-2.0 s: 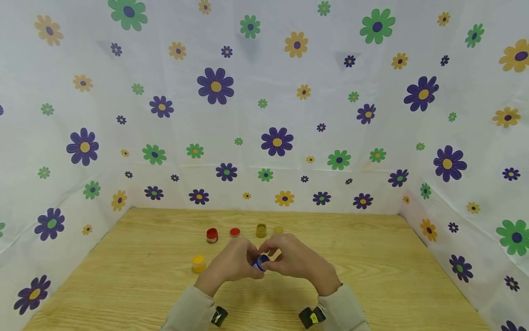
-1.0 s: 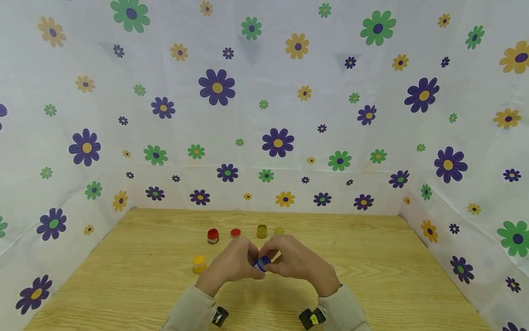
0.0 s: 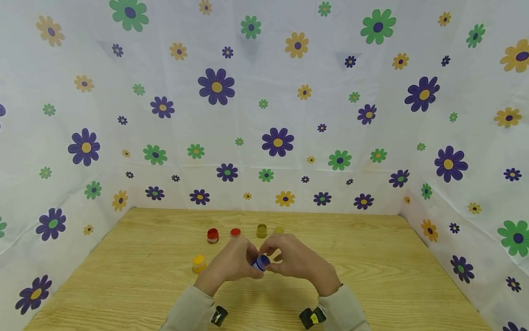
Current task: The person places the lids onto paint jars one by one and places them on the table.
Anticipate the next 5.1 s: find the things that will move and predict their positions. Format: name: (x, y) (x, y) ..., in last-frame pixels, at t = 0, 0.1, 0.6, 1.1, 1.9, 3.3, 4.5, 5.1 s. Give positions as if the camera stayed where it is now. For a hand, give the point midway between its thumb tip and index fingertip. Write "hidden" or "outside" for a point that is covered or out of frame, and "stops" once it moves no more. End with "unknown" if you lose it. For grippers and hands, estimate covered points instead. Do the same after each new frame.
right hand: (254, 257) (254, 257) (254, 258) (254, 258) (254, 260) (254, 262) (255, 252) (264, 244)

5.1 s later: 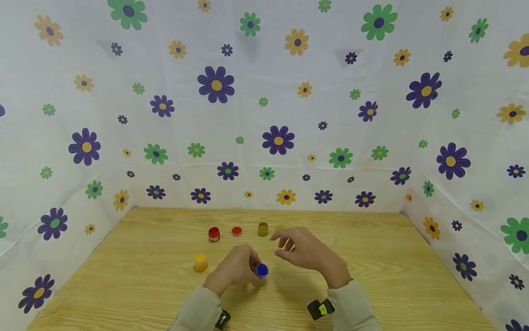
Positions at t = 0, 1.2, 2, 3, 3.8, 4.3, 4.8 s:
red paint jar: (214, 234) (214, 234) (215, 234) (220, 228) (233, 226) (244, 233) (256, 249)
red jar lid: (236, 231) (236, 231) (236, 231) (236, 230) (252, 235) (264, 238) (275, 252)
left hand: (255, 270) (219, 228) (210, 232) (218, 228) (230, 225) (241, 233) (253, 249)
right hand: (265, 242) (261, 241) (251, 237) (228, 229) (236, 233) (251, 236) (263, 252)

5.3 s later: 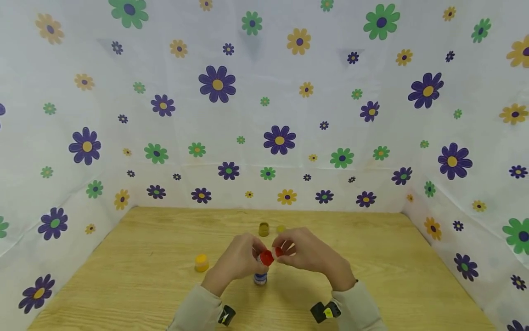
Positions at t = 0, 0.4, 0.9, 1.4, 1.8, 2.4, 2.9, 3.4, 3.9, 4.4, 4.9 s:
red jar lid: (279, 252) (273, 254) (272, 256) (271, 256) stops

